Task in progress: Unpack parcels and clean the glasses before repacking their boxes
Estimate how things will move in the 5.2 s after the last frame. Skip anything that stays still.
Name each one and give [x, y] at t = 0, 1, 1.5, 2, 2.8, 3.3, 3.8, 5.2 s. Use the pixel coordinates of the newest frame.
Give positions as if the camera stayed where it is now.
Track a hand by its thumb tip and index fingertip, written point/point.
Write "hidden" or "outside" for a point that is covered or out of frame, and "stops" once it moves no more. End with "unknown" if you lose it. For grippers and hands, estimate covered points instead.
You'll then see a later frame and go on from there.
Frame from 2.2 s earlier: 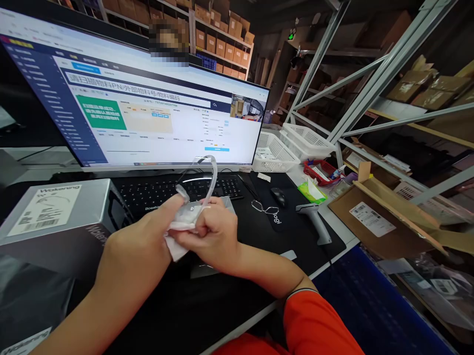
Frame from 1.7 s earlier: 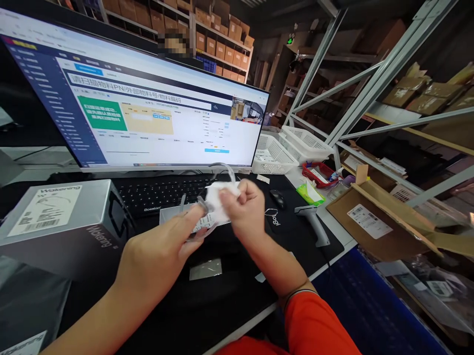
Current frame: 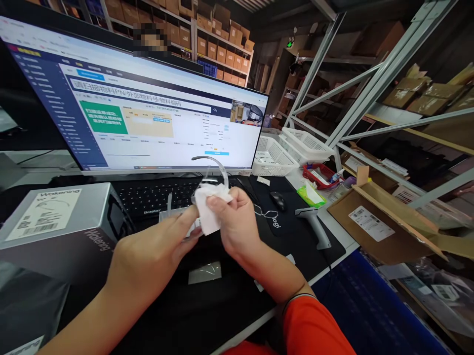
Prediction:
clear-framed glasses: [206, 197] [205, 194] [209, 197] [199, 197] [200, 193] [201, 188] [202, 189] [201, 196]
white cleaning wipe: [210, 207] [199, 226] [201, 229] [188, 235] [200, 221] [197, 212] [208, 209] [209, 208]
left hand: [188, 223]/[200, 209] [181, 226]/[192, 216] [183, 229]/[193, 218] [176, 220]/[185, 209] [171, 222]/[190, 204] [180, 222]/[189, 207] [186, 223]/[193, 214] [187, 225]/[193, 210]
right hand: [203, 199]/[232, 212] [193, 227]/[206, 206] [185, 234]/[203, 214] [161, 245]/[192, 227] [189, 225]/[195, 202] [194, 211]/[219, 185] [202, 207]/[227, 189] [204, 203]/[223, 186]

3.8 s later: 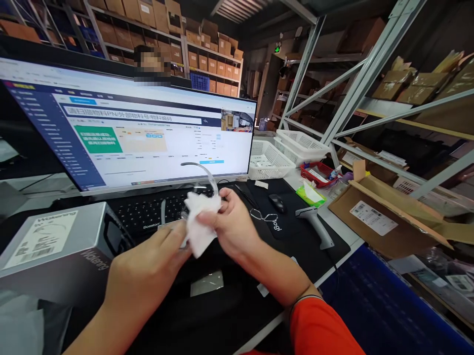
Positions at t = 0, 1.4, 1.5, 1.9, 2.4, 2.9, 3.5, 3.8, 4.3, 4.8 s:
clear-framed glasses: [195, 200] [195, 206] [205, 220] [201, 218] [202, 220] [207, 219] [195, 205] [207, 222] [204, 225] [192, 233]
white cleaning wipe: [200, 220] [201, 219] [219, 196] [215, 197] [213, 201] [218, 194] [197, 217] [215, 196] [216, 198] [240, 197]
left hand: [180, 236]/[187, 225] [183, 237]/[187, 222] [187, 237]/[193, 226] [183, 235]/[185, 224] [188, 235]/[191, 226] [189, 235]/[194, 227] [180, 234]/[188, 225] [188, 235]/[193, 228] [181, 237]/[188, 225] [172, 247]/[170, 231]
right hand: [192, 219]/[219, 197] [193, 215]/[215, 195] [208, 198]/[220, 189] [197, 209]/[210, 194] [204, 203]/[223, 196] [206, 196]/[228, 199] [200, 205]/[228, 207] [204, 198]/[230, 202] [208, 196]/[231, 205] [239, 194]/[262, 198]

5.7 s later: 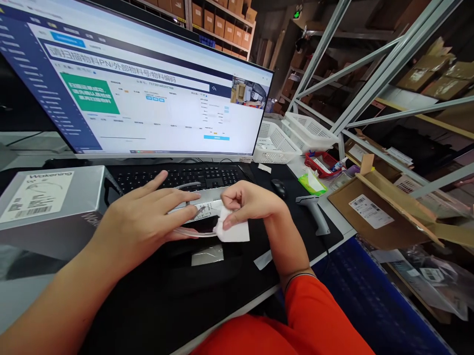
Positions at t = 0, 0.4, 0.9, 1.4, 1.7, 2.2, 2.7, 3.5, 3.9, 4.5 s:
clear-framed glasses: [194, 219] [192, 217] [193, 220] [198, 163] [149, 191] [163, 186] [182, 187] [199, 198] [200, 201] [186, 189]
white cleaning wipe: [233, 227] [226, 224] [229, 229] [216, 194] [176, 228] [222, 173] [182, 226] [209, 184] [214, 187] [184, 215]
left hand: [200, 222]/[195, 214] [198, 219]/[196, 215] [197, 222]/[193, 217] [162, 187]/[144, 156] [156, 187]/[151, 179] [173, 201]/[158, 177] [194, 215]/[176, 177] [197, 212]/[192, 181] [197, 211]/[195, 183] [193, 209]/[189, 177]
right hand: [216, 242]/[238, 207] [210, 236]/[235, 205] [213, 240]/[238, 209] [207, 190]/[236, 194] [180, 232]/[199, 242] [225, 169]/[243, 179] [162, 225]/[213, 212] [196, 188]/[230, 194] [199, 185]/[229, 197] [184, 198]/[220, 212]

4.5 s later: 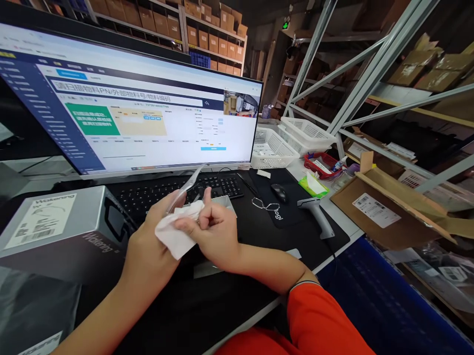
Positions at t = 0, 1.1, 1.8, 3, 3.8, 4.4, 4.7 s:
clear-framed glasses: [181, 202] [183, 224] [185, 229] [192, 235] [196, 225] [188, 223] [184, 228]
white cleaning wipe: [178, 230] [211, 218] [187, 252] [206, 252] [235, 233] [219, 210] [224, 235]
left hand: [189, 222]/[183, 190] [173, 231]/[187, 204] [181, 233]/[196, 226] [189, 234]/[201, 223] [175, 227]/[183, 210] [170, 224]/[179, 204] [168, 227]/[178, 202]
right hand: [176, 212]/[215, 223] [209, 196]/[244, 206] [167, 237]/[215, 232] [190, 238]/[226, 226] [223, 239]/[248, 209] [213, 199]/[231, 194] [205, 248]/[230, 224]

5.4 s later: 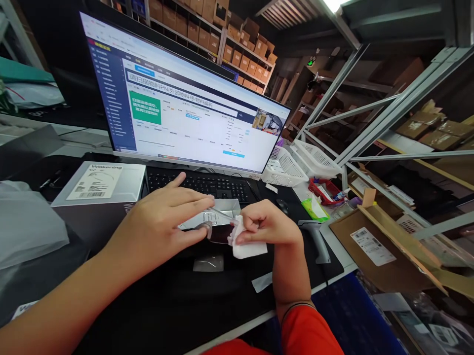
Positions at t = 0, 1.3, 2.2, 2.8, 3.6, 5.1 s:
clear-framed glasses: [216, 225] [229, 186] [225, 198] [226, 205] [218, 191] [219, 212]
white cleaning wipe: [247, 242] [232, 211] [227, 209] [242, 198] [215, 221] [274, 198]
left hand: [206, 219]/[218, 208] [212, 216]/[209, 189] [216, 216]/[220, 199] [219, 218]/[222, 206] [205, 212]/[214, 197] [207, 219]/[207, 214]
right hand: [224, 250]/[256, 230] [225, 199]/[243, 208] [218, 197]/[245, 209] [237, 187]/[255, 200] [211, 205]/[239, 217] [276, 189]/[297, 213]

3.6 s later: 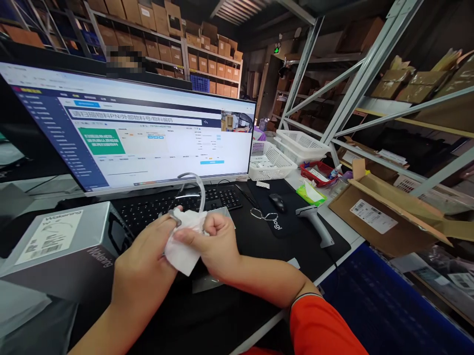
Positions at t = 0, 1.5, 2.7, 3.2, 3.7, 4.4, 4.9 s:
clear-framed glasses: [189, 209] [190, 232] [185, 249] [183, 250] [185, 206] [170, 216] [177, 218]
white cleaning wipe: [185, 244] [242, 202] [214, 260] [214, 261] [217, 235] [218, 200] [173, 261]
left hand: [179, 235]/[185, 216] [174, 245]/[178, 238] [180, 251]/[199, 246] [182, 251]/[204, 245] [172, 230]/[146, 187] [182, 229]/[165, 205] [187, 242]/[169, 206]
right hand: [172, 230]/[217, 230] [238, 195]/[272, 212] [187, 268]/[227, 235] [189, 262]/[228, 235] [200, 223]/[241, 220] [224, 188]/[247, 207] [161, 248]/[211, 254]

